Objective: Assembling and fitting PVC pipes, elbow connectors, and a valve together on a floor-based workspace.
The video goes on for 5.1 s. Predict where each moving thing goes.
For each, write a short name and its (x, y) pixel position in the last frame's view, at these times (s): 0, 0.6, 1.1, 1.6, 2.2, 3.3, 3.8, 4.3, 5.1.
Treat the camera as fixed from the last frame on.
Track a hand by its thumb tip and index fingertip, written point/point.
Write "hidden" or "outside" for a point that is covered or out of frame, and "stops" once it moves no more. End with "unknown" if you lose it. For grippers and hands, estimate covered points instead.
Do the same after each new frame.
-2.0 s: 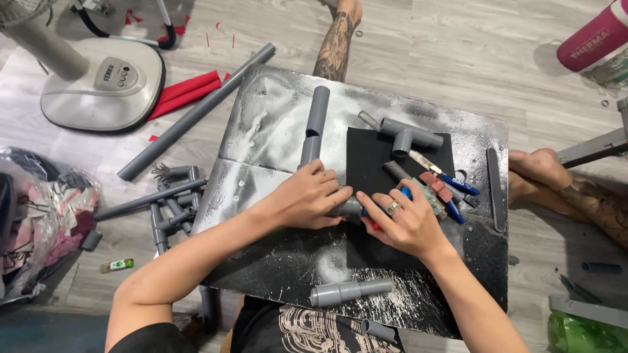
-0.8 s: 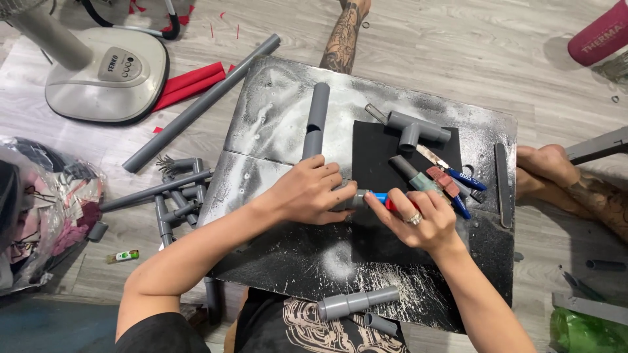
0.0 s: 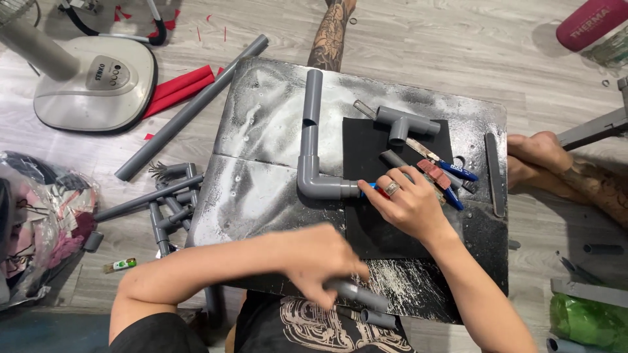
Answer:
notched gray PVC pipe with elbow: (310, 141) (310, 141) (309, 136) (310, 131) (323, 130) (316, 136) (309, 134) (306, 132) (309, 139)
blue valve with red handle: (371, 188) (364, 197) (363, 197) (370, 194) (373, 197) (373, 197) (369, 193) (370, 195) (370, 205)
stepped gray PVC pipe connector: (355, 293) (361, 169) (356, 174) (359, 172) (382, 161) (440, 147) (439, 140) stops
left hand: (325, 296)/(356, 276) (343, 168)/(346, 154) (336, 203)/(352, 152) (336, 203)/(351, 154) (340, 205)/(359, 146) (354, 202)/(351, 184) (347, 201)/(352, 173) (346, 199)/(358, 172) (342, 209)/(351, 182)
right hand: (374, 189)/(364, 180) (363, 196)/(366, 189) (363, 197)/(362, 184) (360, 202)/(372, 190) (387, 181)/(388, 170) (456, 145)/(458, 137) (376, 195)/(369, 181) (375, 198)/(372, 185) (361, 206)/(356, 189)

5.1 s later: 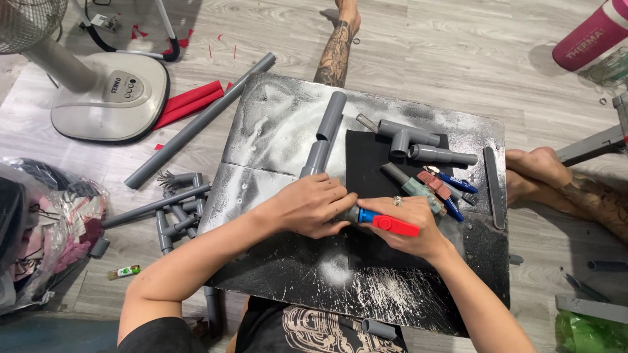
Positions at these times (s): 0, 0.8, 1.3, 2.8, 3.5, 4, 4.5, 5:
notched gray PVC pipe with elbow: (319, 153) (308, 151) (310, 157) (318, 157) (322, 140) (325, 149) stops
blue valve with red handle: (374, 219) (386, 213) (384, 218) (394, 239) (388, 198) (381, 191) (376, 190) (352, 174)
left hand: (347, 222)/(356, 195) (348, 217)/(355, 188) (344, 225)/(349, 199) (356, 205)/(350, 197) (334, 173)/(350, 156) (345, 182)/(349, 170) (362, 212)/(359, 191) (344, 181)/(334, 179)
right hand: (365, 218)/(361, 202) (376, 213)/(373, 203) (376, 222)/(372, 208) (388, 260)/(372, 241) (383, 203)/(375, 195) (384, 200)/(372, 189) (384, 202)/(364, 186) (366, 205)/(369, 184)

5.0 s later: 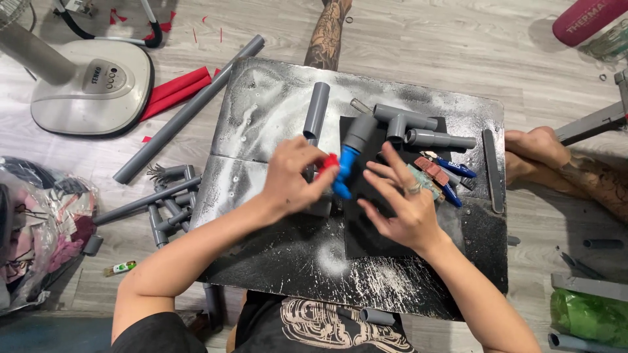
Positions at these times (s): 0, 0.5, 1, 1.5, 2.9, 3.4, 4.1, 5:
notched gray PVC pipe with elbow: (311, 140) (282, 135) (278, 126) (291, 128) (297, 131) (290, 119) (310, 114) (289, 141)
blue valve with red handle: (345, 161) (313, 151) (317, 153) (314, 151) (308, 149) (300, 140) (311, 140) (305, 134)
gray-green valve with red handle: (423, 179) (423, 179) (423, 179) (423, 179) (423, 179) (423, 179) (425, 175) (381, 189)
left hand: (337, 169)/(327, 167) (307, 155)/(294, 162) (319, 160)/(296, 132) (317, 163)/(304, 139) (306, 156)/(296, 107) (306, 148)/(289, 100) (327, 159)/(327, 114) (347, 199)/(354, 186)
right hand: (360, 193)/(362, 171) (369, 187)/(364, 169) (361, 193)/(355, 182) (341, 220)/(337, 189) (342, 217)/(339, 191) (391, 177)/(375, 171) (411, 189)/(428, 156) (376, 192)/(385, 162)

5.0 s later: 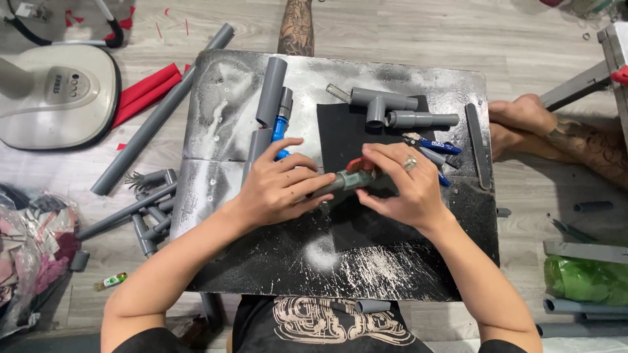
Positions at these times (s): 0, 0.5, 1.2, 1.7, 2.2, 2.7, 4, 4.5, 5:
gray-green valve with red handle: (355, 177) (331, 172) (337, 162) (308, 138) (292, 137) (294, 141) (301, 142) (303, 142) (296, 146)
blue-handled cutters: (432, 150) (432, 150) (432, 150) (432, 150) (432, 150) (432, 150) (419, 152) (420, 151) (382, 184)
short gray PVC pipe: (432, 157) (432, 157) (432, 157) (432, 157) (432, 157) hidden (416, 149) (416, 147) (359, 179)
left hand: (329, 189)/(334, 176) (325, 181)/(330, 161) (323, 182)/(330, 177) (307, 153)/(309, 148) (307, 173)/(319, 151) (305, 190)/(318, 170) (312, 177)/(316, 173) (313, 177)/(318, 173) (334, 188)/(337, 163)
right hand: (358, 179)/(363, 149) (351, 178)/(361, 150) (366, 168)/(359, 157) (359, 166)/(361, 138) (356, 170)/(353, 150) (415, 137)/(418, 117) (411, 161)/(420, 136) (415, 153)/(414, 136) (360, 187)/(357, 171)

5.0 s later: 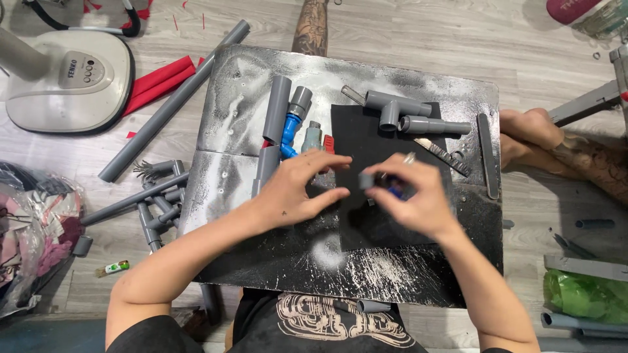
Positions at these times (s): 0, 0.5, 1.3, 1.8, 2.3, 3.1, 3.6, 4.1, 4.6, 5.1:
blue-handled cutters: (392, 186) (384, 189) (409, 190) (409, 188) (406, 186) (404, 189) (397, 185) (383, 192) (377, 187) (379, 192)
short gray PVC pipe: (369, 180) (347, 181) (358, 176) (359, 174) (357, 172) (353, 175) (337, 151) (334, 157) (336, 157) (338, 162)
left hand: (344, 188)/(349, 164) (345, 196)/(344, 173) (342, 192)/(346, 170) (341, 190)/(344, 168) (341, 186)/(345, 164) (337, 188)/(339, 167) (324, 157)/(327, 148) (319, 152)/(324, 146) stops
right hand: (369, 188)/(367, 173) (364, 190)/(360, 172) (387, 174)/(386, 175) (392, 172)/(393, 171) (391, 171)/(391, 165) (389, 176)/(389, 172) (386, 177)/(386, 173) (379, 177)/(376, 186) (372, 179)/(369, 181) (371, 181)/(368, 186)

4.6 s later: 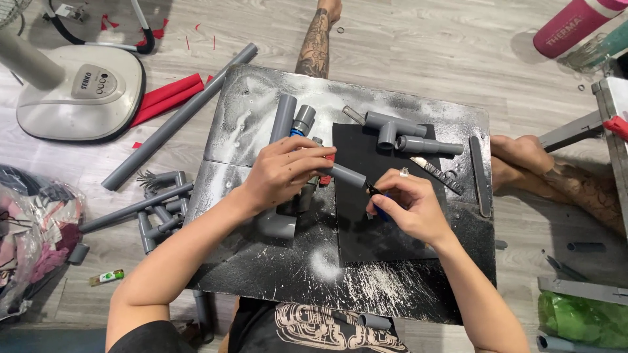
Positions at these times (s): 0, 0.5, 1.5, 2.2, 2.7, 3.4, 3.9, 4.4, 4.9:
blue-handled cutters: (381, 204) (382, 209) (381, 211) (371, 216) (371, 216) (372, 211) stops
left hand: (324, 165)/(330, 164) (324, 166)/(331, 167) (324, 165)/(334, 155) (346, 205)/(338, 192) (350, 196)/(337, 195) (347, 192)/(338, 192) (347, 193)/(341, 191) (346, 193)/(338, 194) (349, 194)/(333, 199)
right hand: (375, 196)/(372, 198) (375, 198)/(372, 202) (374, 200)/(374, 205) (365, 204)/(364, 210) (360, 205)/(359, 211) (362, 205)/(359, 206) (364, 206)/(363, 202) stops

